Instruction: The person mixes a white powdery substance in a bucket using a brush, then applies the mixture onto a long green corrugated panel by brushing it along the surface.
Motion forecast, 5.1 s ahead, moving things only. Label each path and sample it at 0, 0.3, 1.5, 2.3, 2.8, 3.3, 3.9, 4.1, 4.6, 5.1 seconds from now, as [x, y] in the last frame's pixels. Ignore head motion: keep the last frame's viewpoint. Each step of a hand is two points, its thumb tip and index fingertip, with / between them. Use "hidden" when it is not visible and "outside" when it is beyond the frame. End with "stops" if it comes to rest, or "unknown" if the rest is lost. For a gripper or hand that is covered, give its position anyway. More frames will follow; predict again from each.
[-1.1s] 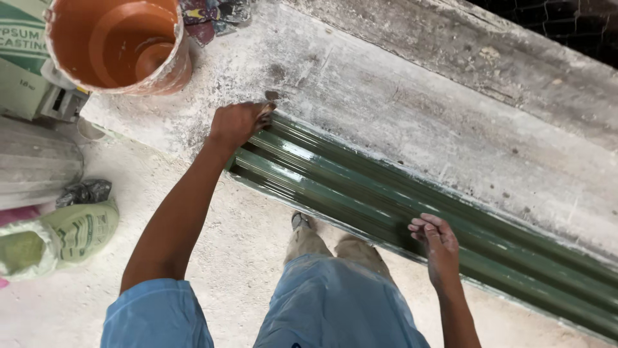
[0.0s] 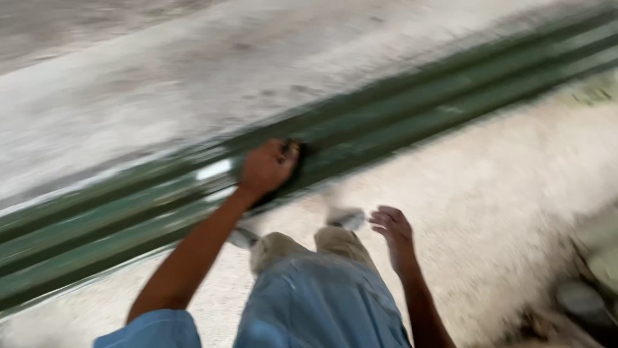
wide paintbrush with black-tipped handle: [289, 150] [360, 95] [555, 34] [550, 48] [564, 58] [586, 77] [484, 120] [420, 133] [328, 156] [214, 240]
left hand: [295, 150]/[283, 145] [368, 102]/[360, 99] [564, 35]/[546, 37] [552, 52]/[560, 39] [574, 62]/[571, 50] [598, 79]/[599, 68] [491, 120]/[485, 104] [428, 131]/[417, 119] [330, 157]/[327, 154] [214, 238]/[210, 232]
right hand: [387, 215]/[381, 207] [479, 197]/[471, 189] [602, 145]/[586, 142] outside/[610, 122] outside/[613, 124] outside [569, 72]/[559, 71] [495, 100]/[488, 101] [373, 160]/[367, 163] [269, 201]/[265, 203]

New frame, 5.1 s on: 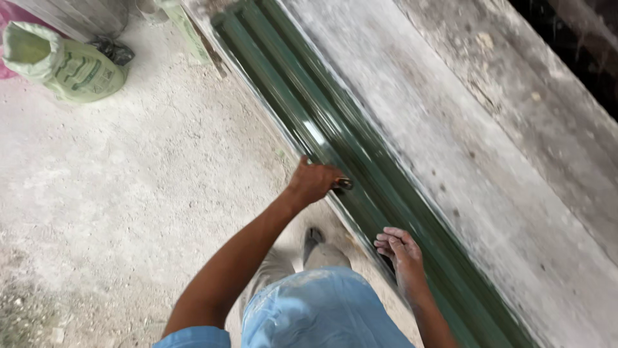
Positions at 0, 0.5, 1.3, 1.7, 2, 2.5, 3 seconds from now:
wide paintbrush with black-tipped handle: [333, 181] [253, 46] outside outside outside outside outside
orange plastic bucket: hidden outside outside outside outside outside [241, 31]
left hand: [338, 182]/[340, 174] [243, 38]/[260, 30] outside outside outside outside outside
right hand: [394, 237]/[387, 230] [357, 159]/[353, 154] [311, 68]/[311, 66] [332, 26]/[334, 26] [317, 8]/[319, 9] outside [207, 40]/[230, 57]

